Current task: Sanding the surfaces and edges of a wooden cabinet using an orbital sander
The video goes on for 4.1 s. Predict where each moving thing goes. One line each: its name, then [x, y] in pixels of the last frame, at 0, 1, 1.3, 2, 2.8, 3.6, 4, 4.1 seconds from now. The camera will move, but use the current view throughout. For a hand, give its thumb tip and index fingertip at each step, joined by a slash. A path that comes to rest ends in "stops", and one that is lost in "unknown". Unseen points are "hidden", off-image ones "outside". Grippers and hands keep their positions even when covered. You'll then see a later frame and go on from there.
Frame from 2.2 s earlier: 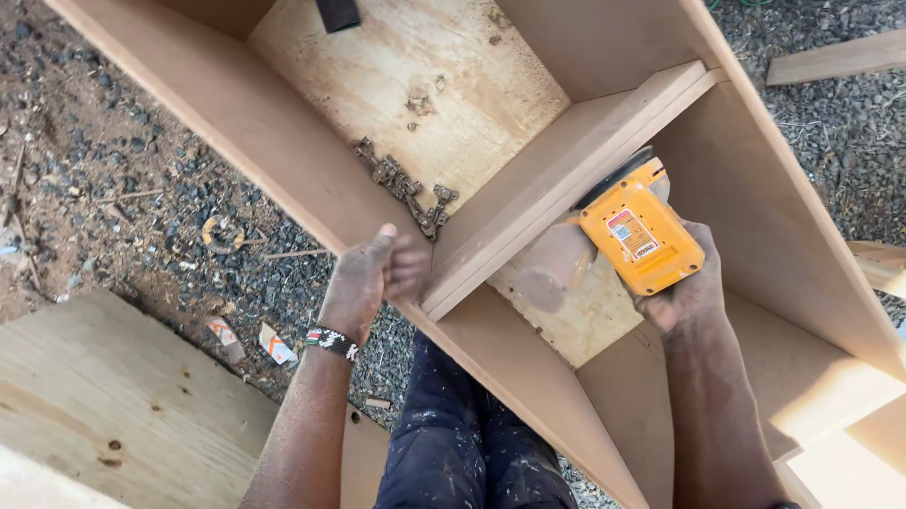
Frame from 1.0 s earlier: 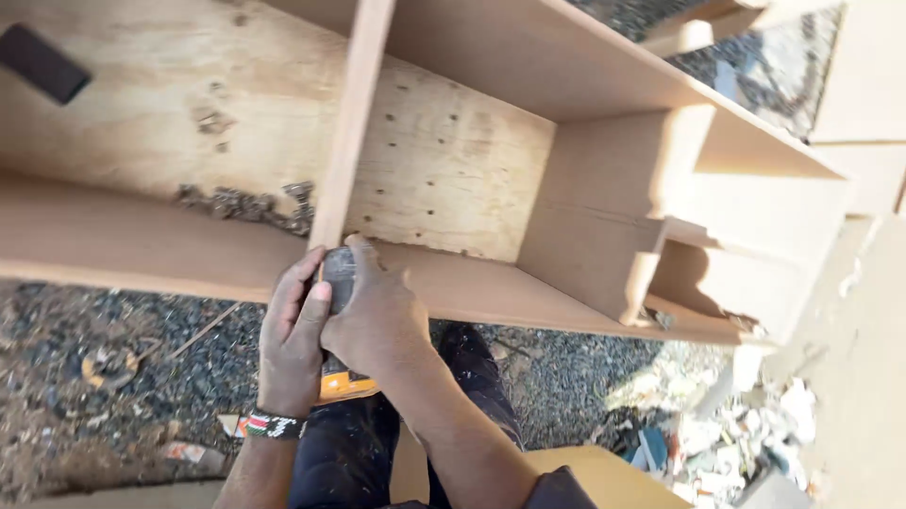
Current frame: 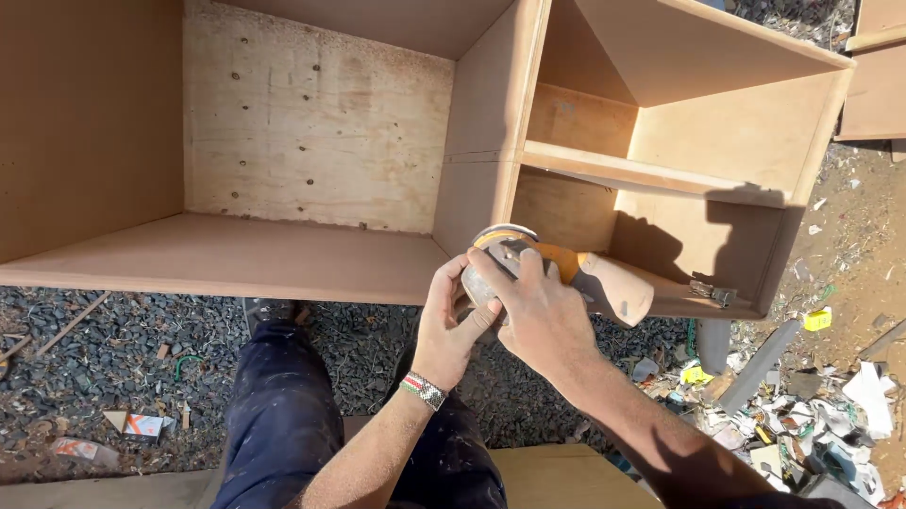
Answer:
yellow cordless orbital sander: [517, 271] [508, 250] [503, 172] [523, 181] [525, 226] [548, 113] [520, 229] [520, 237]
left hand: [498, 302]/[472, 255] [426, 267]/[437, 265] [463, 211]/[470, 178] [560, 221]/[497, 190] [529, 257]/[513, 238] [569, 111]/[534, 94] [526, 258]/[493, 235] [530, 252]/[488, 236]
right hand: [498, 311]/[476, 255] [478, 283]/[428, 251] [516, 209]/[442, 171] [563, 217]/[507, 181] [556, 260]/[511, 215] [567, 142]/[557, 62] [530, 278]/[494, 221] [530, 285]/[492, 229]

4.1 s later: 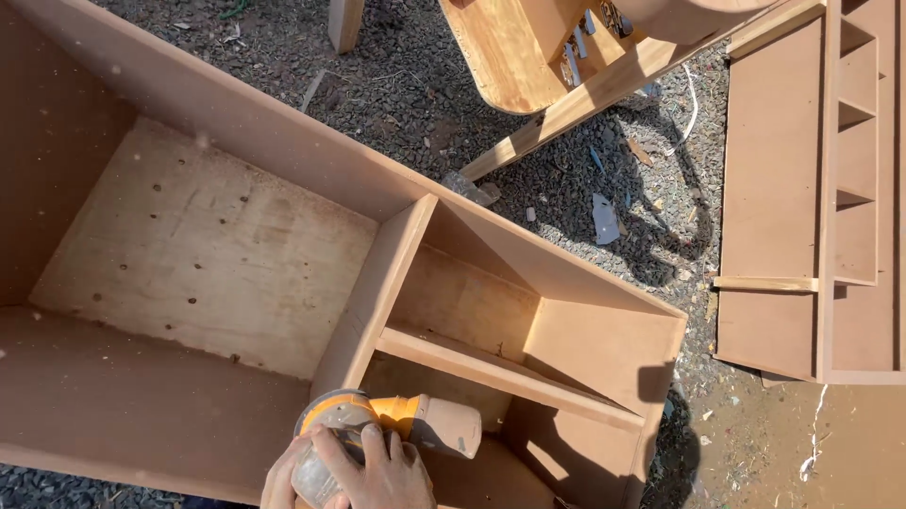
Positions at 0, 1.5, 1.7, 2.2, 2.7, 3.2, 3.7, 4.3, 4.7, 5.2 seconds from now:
yellow cordless orbital sander: [347, 441] [404, 313] [377, 373] [296, 367] [316, 288] [301, 312] [319, 305] [311, 444] [432, 248] [416, 272]
left hand: [339, 469]/[309, 435] [420, 338]/[390, 299] [382, 399]/[354, 357] [263, 358]/[289, 343] [287, 344]/[304, 348] [268, 338]/[278, 349] [282, 284]/[293, 290] [307, 445]/[267, 402] [421, 236]/[403, 212] [412, 261]/[384, 230]
right hand: [350, 498]/[322, 424] [419, 353]/[403, 277] [426, 405]/[395, 353] [313, 406]/[270, 353] [326, 322]/[313, 287] [312, 344]/[299, 305] [322, 355]/[304, 290] [366, 498]/[327, 477] [448, 307]/[457, 270] [430, 329]/[446, 298]

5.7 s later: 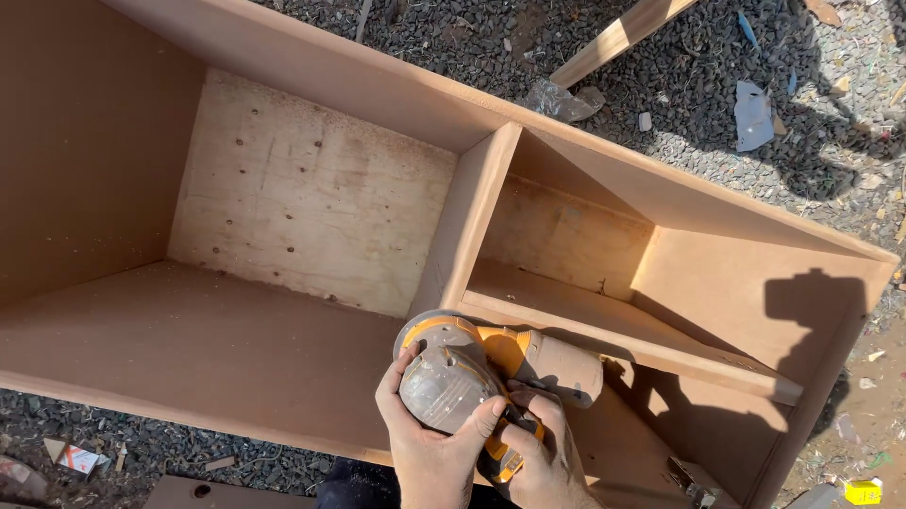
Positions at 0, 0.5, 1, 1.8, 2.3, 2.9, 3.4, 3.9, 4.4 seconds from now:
yellow cordless orbital sander: [467, 385] [466, 370] [502, 241] [481, 295] [492, 253] [485, 234] [528, 254] [511, 254] [440, 452]
left hand: [497, 403]/[409, 355] [494, 379]/[421, 331] [536, 243]/[462, 196] [509, 297]/[420, 254] [520, 259]/[439, 214] [513, 236]/[431, 192] [559, 264]/[485, 207] [542, 259]/[488, 203] [451, 481]/[398, 432]
right hand: [485, 445]/[498, 425] [490, 432]/[491, 418] [514, 320]/[527, 290] [499, 370]/[507, 344] [502, 328]/[519, 298] [502, 305]/[517, 272] [537, 318]/[553, 301] [519, 325]/[539, 293] [490, 479]/[481, 487]

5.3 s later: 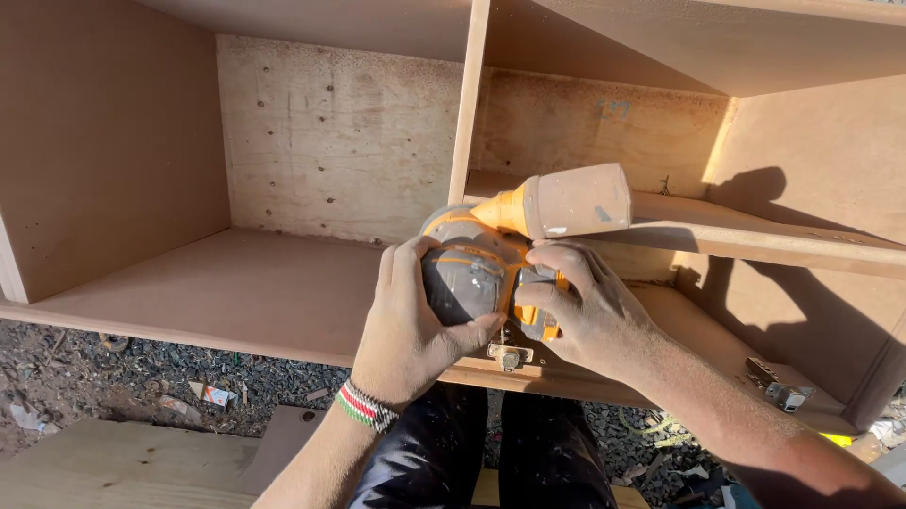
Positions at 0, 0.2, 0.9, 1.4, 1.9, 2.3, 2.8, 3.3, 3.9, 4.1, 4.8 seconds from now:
yellow cordless orbital sander: [478, 271] [475, 265] [508, 140] [519, 8] [510, 39] [486, 247] [473, 332] [629, 300] [535, 236] [615, 277] [547, 143]
left hand: [495, 324]/[437, 248] [490, 316]/[439, 240] [501, 184]/[475, 64] [520, 60]/outside [507, 89]/outside [492, 288]/[438, 201] [481, 377]/[426, 304] [656, 334]/[653, 250] [559, 262]/[538, 164] [569, 252]/[546, 175] [480, 174]/[454, 178]
right hand: [544, 313]/[522, 296] [535, 309]/[523, 294] [543, 215]/[543, 172] [544, 116]/[556, 52] [566, 141]/[550, 82] [535, 303]/[529, 271] [514, 375]/[509, 365] [631, 337]/[648, 336] [546, 318]/[570, 253] [589, 328]/[660, 284] [544, 129]/[578, 75]

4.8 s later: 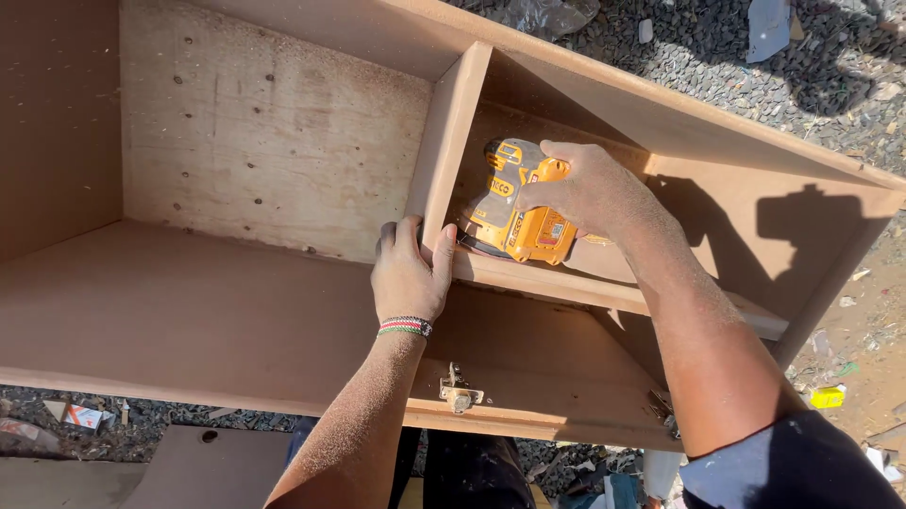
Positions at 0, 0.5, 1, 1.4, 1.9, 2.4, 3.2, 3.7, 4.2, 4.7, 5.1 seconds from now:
yellow cordless orbital sander: [518, 209] [552, 209] [687, 242] [753, 267] [792, 325] [687, 339] [804, 356] [770, 350] [784, 359] [774, 355] [599, 326]
left hand: [450, 227]/[418, 221] [441, 230]/[416, 217] [585, 225]/[560, 229] [576, 258]/[552, 254] [571, 248]/[547, 253] [577, 229]/[550, 244] [664, 289]/[627, 279] [656, 260]/[604, 266] [649, 263]/[611, 269] [670, 258]/[627, 266] [539, 192]/[538, 215]
right hand: [521, 202]/[551, 147] [544, 205]/[575, 158] [667, 240]/[700, 194] [741, 253]/[780, 216] [776, 361]/[877, 312] [639, 387]/[740, 358] [744, 380]/[863, 386] [727, 383]/[844, 375] [742, 388]/[871, 378] [778, 349]/[885, 332] [573, 353]/[676, 330]

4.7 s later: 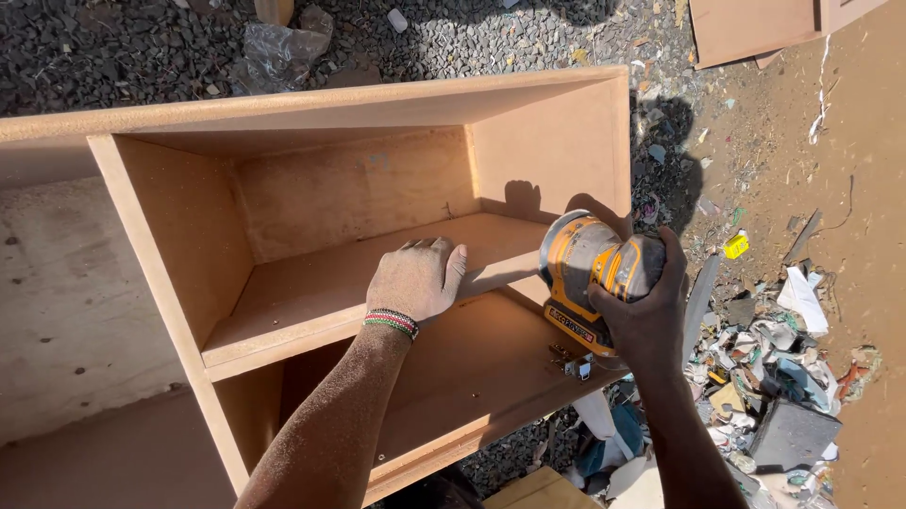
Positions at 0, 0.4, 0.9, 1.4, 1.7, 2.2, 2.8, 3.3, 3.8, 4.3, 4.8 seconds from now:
yellow cordless orbital sander: [595, 283] [418, 348] [562, 324] [440, 369] [503, 324] [412, 359] [395, 366] [342, 394] [409, 374] [498, 309] [321, 373]
left hand: [464, 243]/[446, 263] [276, 256]/[303, 272] [408, 267]/[378, 290] [346, 239]/[355, 264] [482, 381]/[468, 338] [471, 442]/[396, 392] [432, 440]/[378, 392] [364, 422]/[312, 400] [414, 410]/[361, 371] [532, 372]/[475, 317] [405, 403]/[330, 384]
right hand: [592, 277]/[663, 217] [410, 386]/[485, 315] [585, 324]/[613, 331] [476, 373]/[488, 368] [482, 351]/[565, 316] [391, 407]/[437, 313] [367, 417]/[428, 352] [313, 478]/[358, 432] [386, 441]/[448, 398] [509, 321]/[535, 277] [320, 401]/[319, 335]

